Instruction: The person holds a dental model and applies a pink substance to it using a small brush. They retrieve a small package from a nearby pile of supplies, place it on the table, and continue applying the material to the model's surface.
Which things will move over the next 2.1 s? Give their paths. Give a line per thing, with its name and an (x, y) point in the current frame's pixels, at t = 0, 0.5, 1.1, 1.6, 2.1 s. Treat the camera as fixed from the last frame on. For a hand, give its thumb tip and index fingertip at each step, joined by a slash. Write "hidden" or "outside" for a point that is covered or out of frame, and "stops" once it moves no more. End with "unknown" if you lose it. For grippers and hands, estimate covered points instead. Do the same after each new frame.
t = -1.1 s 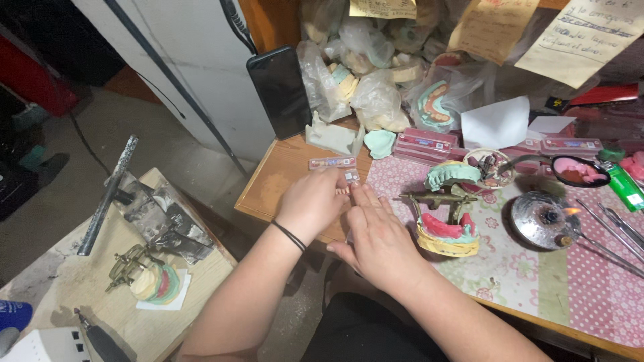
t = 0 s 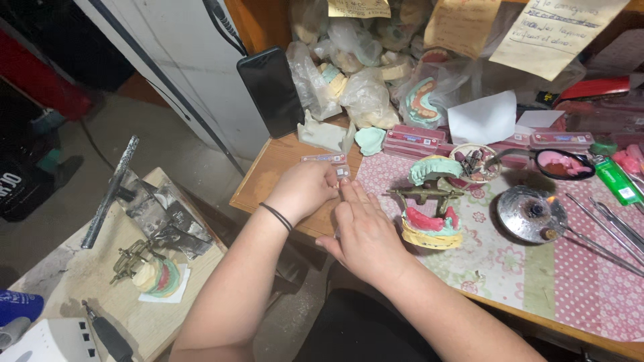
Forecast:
left hand: (338, 192)/(332, 185) (356, 196)/(353, 196) (443, 218)/(437, 221) (441, 220)/(437, 220) (441, 240)/(441, 216)
right hand: (318, 243)/(342, 215) (357, 280)/(365, 264) (485, 245)/(496, 247) (454, 232)/(466, 219) (452, 233)/(462, 220)

